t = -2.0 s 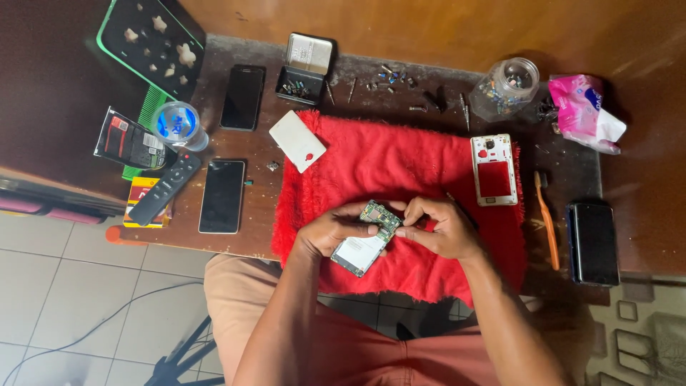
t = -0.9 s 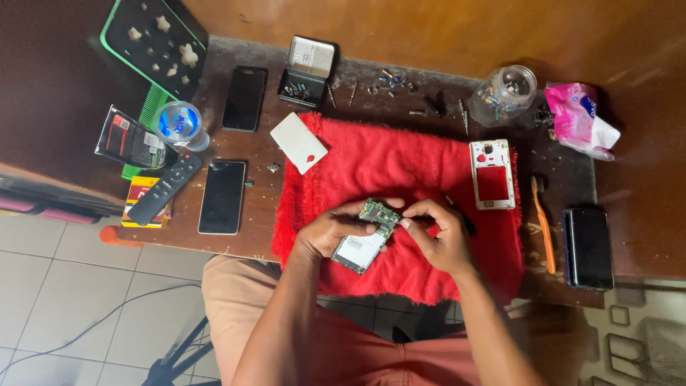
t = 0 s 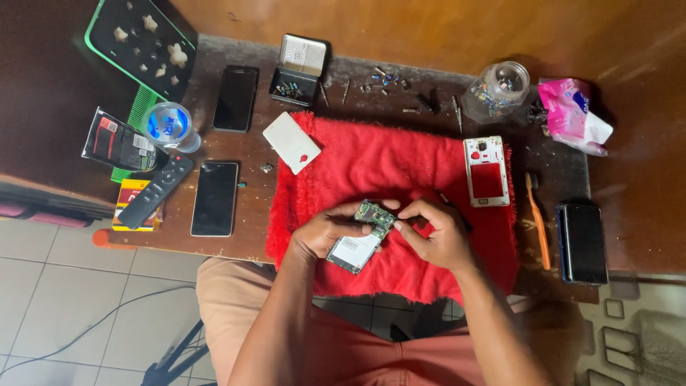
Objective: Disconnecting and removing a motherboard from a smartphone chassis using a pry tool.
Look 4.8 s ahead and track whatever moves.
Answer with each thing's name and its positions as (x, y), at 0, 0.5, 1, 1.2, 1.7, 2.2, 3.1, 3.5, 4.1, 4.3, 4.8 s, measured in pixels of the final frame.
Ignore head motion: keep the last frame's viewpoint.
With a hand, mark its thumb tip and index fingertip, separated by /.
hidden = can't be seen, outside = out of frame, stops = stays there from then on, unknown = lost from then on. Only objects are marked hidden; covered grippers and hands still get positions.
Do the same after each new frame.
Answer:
left hand: (371, 234)/(387, 203) (370, 235)/(388, 203) (370, 235)/(388, 205) (373, 235)/(389, 203) (365, 234)/(381, 207) (370, 235)/(388, 203) (368, 236)/(387, 201) (366, 226)/(382, 188) (369, 228)/(386, 191) stops

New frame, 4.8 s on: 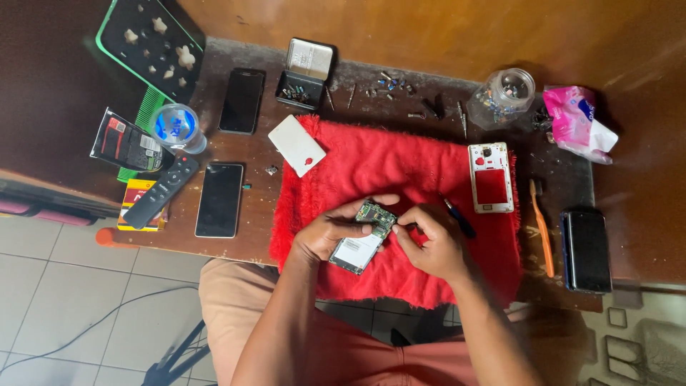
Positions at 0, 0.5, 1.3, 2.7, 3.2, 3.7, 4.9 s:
left hand: (373, 233)/(390, 197) (374, 238)/(393, 203) (372, 238)/(394, 206) (366, 220)/(384, 187) (362, 206)/(382, 184) (365, 202)/(377, 186) (346, 219)/(378, 181)
right hand: (397, 227)/(400, 225) (398, 234)/(400, 230) (394, 241)/(402, 239) (406, 222)/(405, 217) (387, 225)/(389, 219) (389, 225)/(389, 223) (394, 214)/(391, 212)

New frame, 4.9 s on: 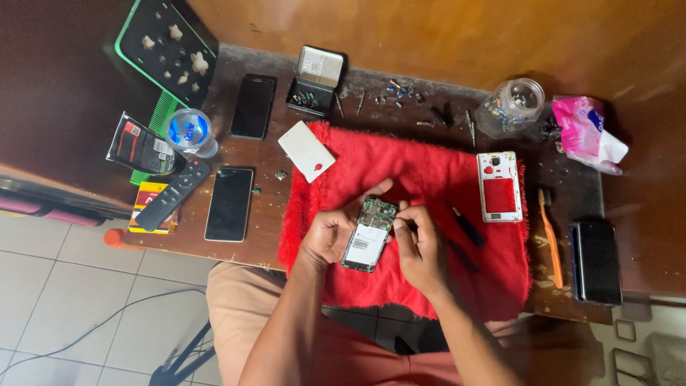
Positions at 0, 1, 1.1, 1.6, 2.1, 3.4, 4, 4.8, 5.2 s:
left hand: (356, 225)/(388, 187) (379, 240)/(386, 181) (380, 238)/(386, 182) (381, 230)/(389, 183) (384, 230)/(384, 187) (384, 233)/(388, 187) (381, 238)/(388, 189) stops
right hand: (403, 220)/(400, 219) (390, 215)/(385, 211) (392, 214)/(387, 209) (407, 223)/(406, 217) (409, 222)/(406, 216) (403, 218)/(400, 216) (404, 224)/(401, 217) (401, 230)/(403, 222) (401, 232)/(402, 224)

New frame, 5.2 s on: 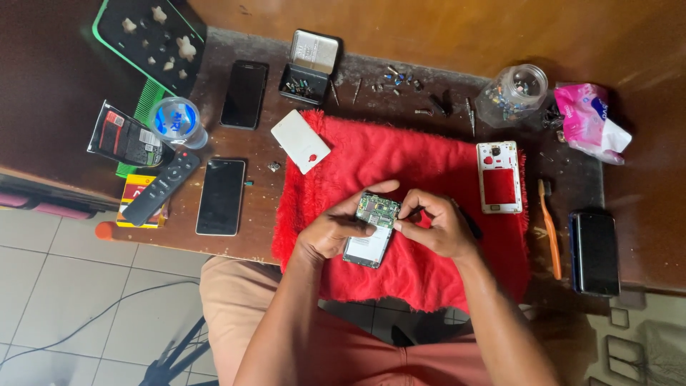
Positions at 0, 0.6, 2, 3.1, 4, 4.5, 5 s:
left hand: (374, 237)/(385, 185) (374, 228)/(381, 174) (374, 234)/(387, 183) (371, 236)/(385, 185) (371, 228)/(381, 175) (370, 222)/(379, 174) (370, 221)/(379, 176)
right hand: (397, 226)/(398, 217) (408, 206)/(406, 199) (400, 216)/(402, 207) (400, 222)/(404, 212) (410, 204)/(411, 193) (400, 214)/(400, 211) (411, 211)/(415, 211)

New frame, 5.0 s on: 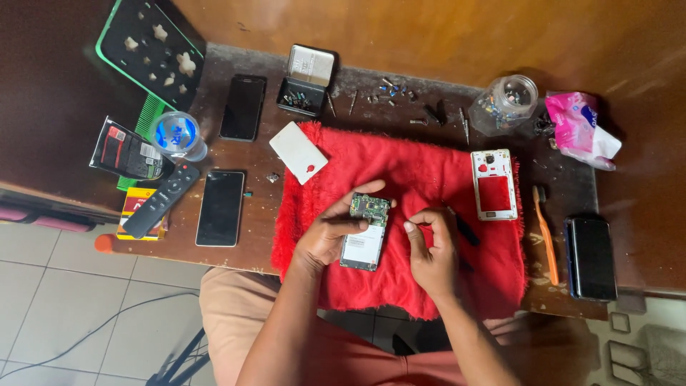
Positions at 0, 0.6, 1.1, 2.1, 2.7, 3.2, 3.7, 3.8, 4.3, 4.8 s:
right hand: (409, 219)/(413, 219) (399, 226)/(400, 221) (393, 225)/(394, 219) (391, 218)/(392, 217) (390, 217)/(389, 218) (384, 213)/(386, 217) (386, 217)/(386, 217) (389, 217)/(389, 218) (396, 215)/(398, 212) (395, 217)/(396, 214)

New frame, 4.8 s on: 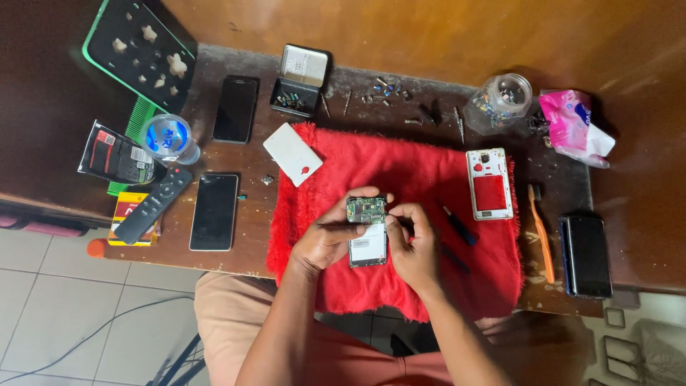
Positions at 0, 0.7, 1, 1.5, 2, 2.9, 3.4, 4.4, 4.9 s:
opened smartphone with exposed green motherboard: (367, 232) (368, 230) (367, 230) (367, 234) (368, 237) (369, 242) (368, 244) (366, 252) (364, 253)
left hand: (370, 235)/(376, 187) (373, 235)/(375, 188) (373, 234)/(375, 188) (374, 236)/(376, 185) (370, 240)/(379, 198) (373, 244)/(385, 204) (373, 245)/(385, 204) (370, 252)/(388, 205) (367, 247)/(388, 200)
right hand: (391, 218)/(392, 215) (389, 213)/(388, 213) (387, 215)/(386, 215) (406, 212)/(405, 206) (400, 211)/(397, 212) (403, 223)/(403, 217) (406, 226)/(410, 215) (397, 243)/(408, 232) (394, 243)/(410, 233)

